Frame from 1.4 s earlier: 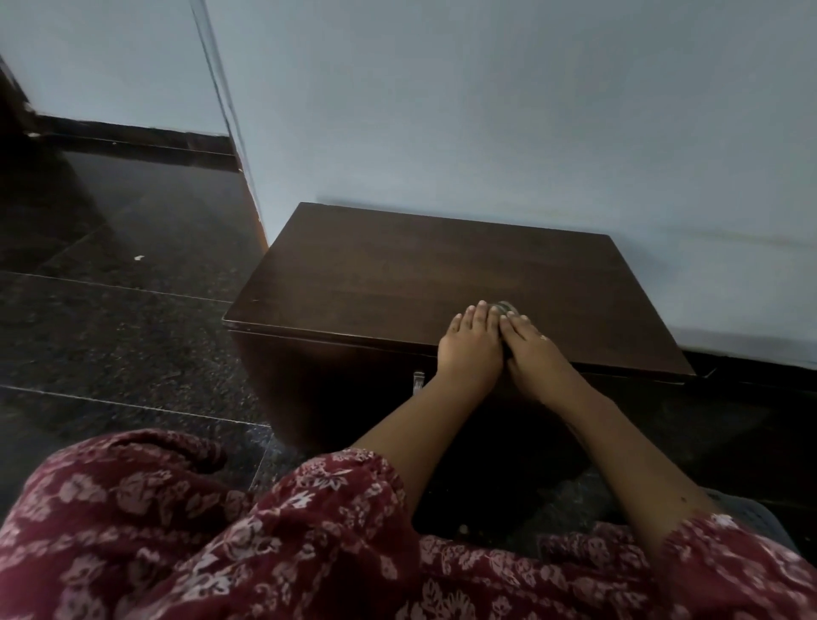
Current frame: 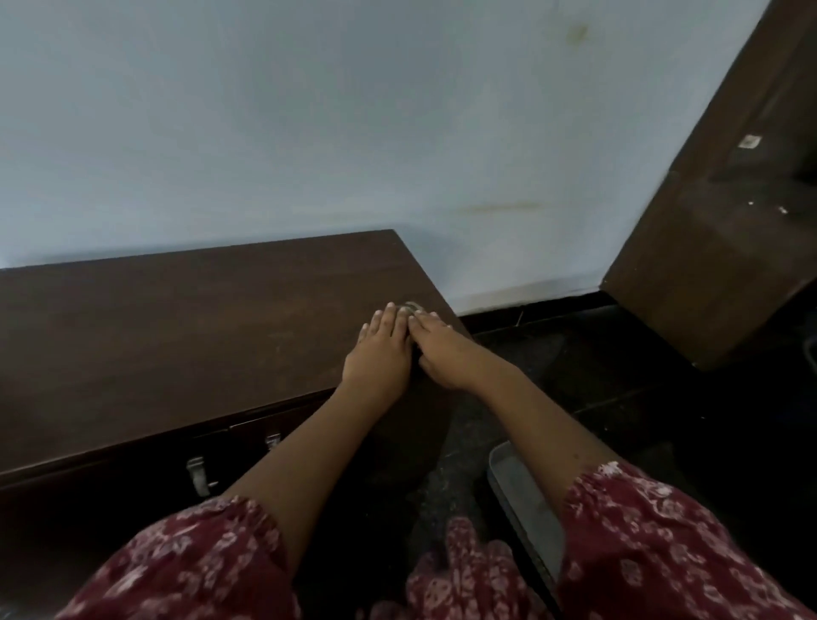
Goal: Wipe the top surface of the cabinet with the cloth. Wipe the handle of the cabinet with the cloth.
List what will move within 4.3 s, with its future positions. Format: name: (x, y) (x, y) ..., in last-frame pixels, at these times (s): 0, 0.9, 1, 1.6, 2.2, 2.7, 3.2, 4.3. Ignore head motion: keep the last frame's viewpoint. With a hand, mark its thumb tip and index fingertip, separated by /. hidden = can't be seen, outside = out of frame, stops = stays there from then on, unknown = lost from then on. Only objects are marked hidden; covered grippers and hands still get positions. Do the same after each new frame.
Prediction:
green checkered cloth: (411, 311) (392, 484) (347, 518) (287, 506) (282, 477) (282, 474) (292, 484) (288, 478)
left hand: (406, 343)/(403, 303) (358, 468)/(350, 450) (323, 501)/(309, 473) (263, 494)/(263, 486) (258, 460)/(257, 455) (262, 466)/(256, 465) (270, 479)/(263, 476) (266, 472)/(258, 471)
right hand: (422, 351)/(410, 309) (394, 476)/(362, 473) (343, 492)/(327, 491) (280, 485)/(282, 474) (273, 445)/(278, 448) (273, 453)/(278, 454) (281, 471)/(285, 471) (277, 463)/(291, 455)

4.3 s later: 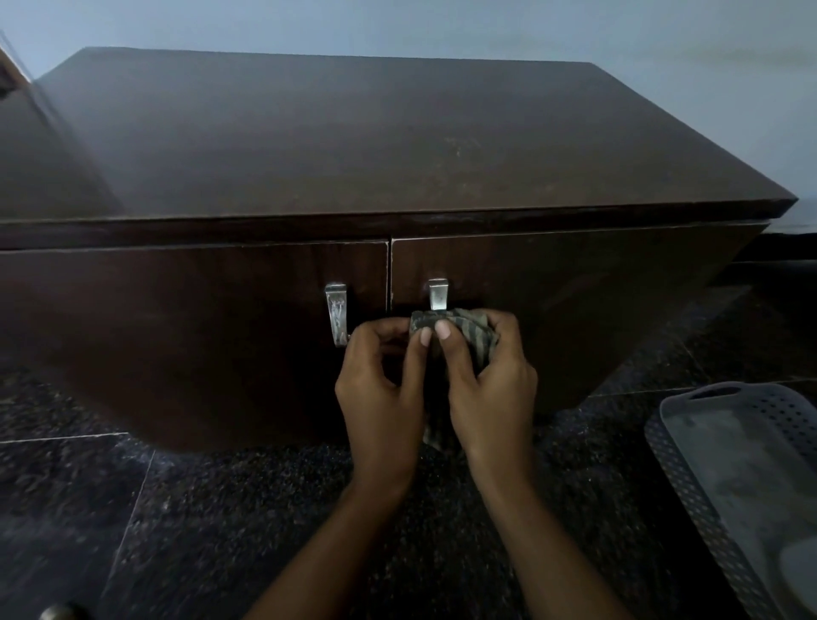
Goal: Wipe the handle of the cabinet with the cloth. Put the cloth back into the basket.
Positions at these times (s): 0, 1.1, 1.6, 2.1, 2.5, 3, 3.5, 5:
green checkered cloth: (453, 343) (384, 364) (352, 329) (350, 323) (353, 357) (353, 367) (354, 366) (778, 501)
left hand: (423, 330)/(414, 324) (348, 355)/(343, 352) (320, 300)/(311, 302) (314, 305)/(311, 305) (323, 344)/(314, 341) (325, 350)/(322, 349) (326, 351)/(319, 351) (792, 479)/(734, 404)
right hand: (442, 318)/(460, 314) (367, 346)/(383, 340) (340, 288)/(361, 292) (336, 293)/(357, 299) (342, 338)/(360, 333) (346, 342)/(362, 340) (344, 346)/(366, 338) outside/(788, 430)

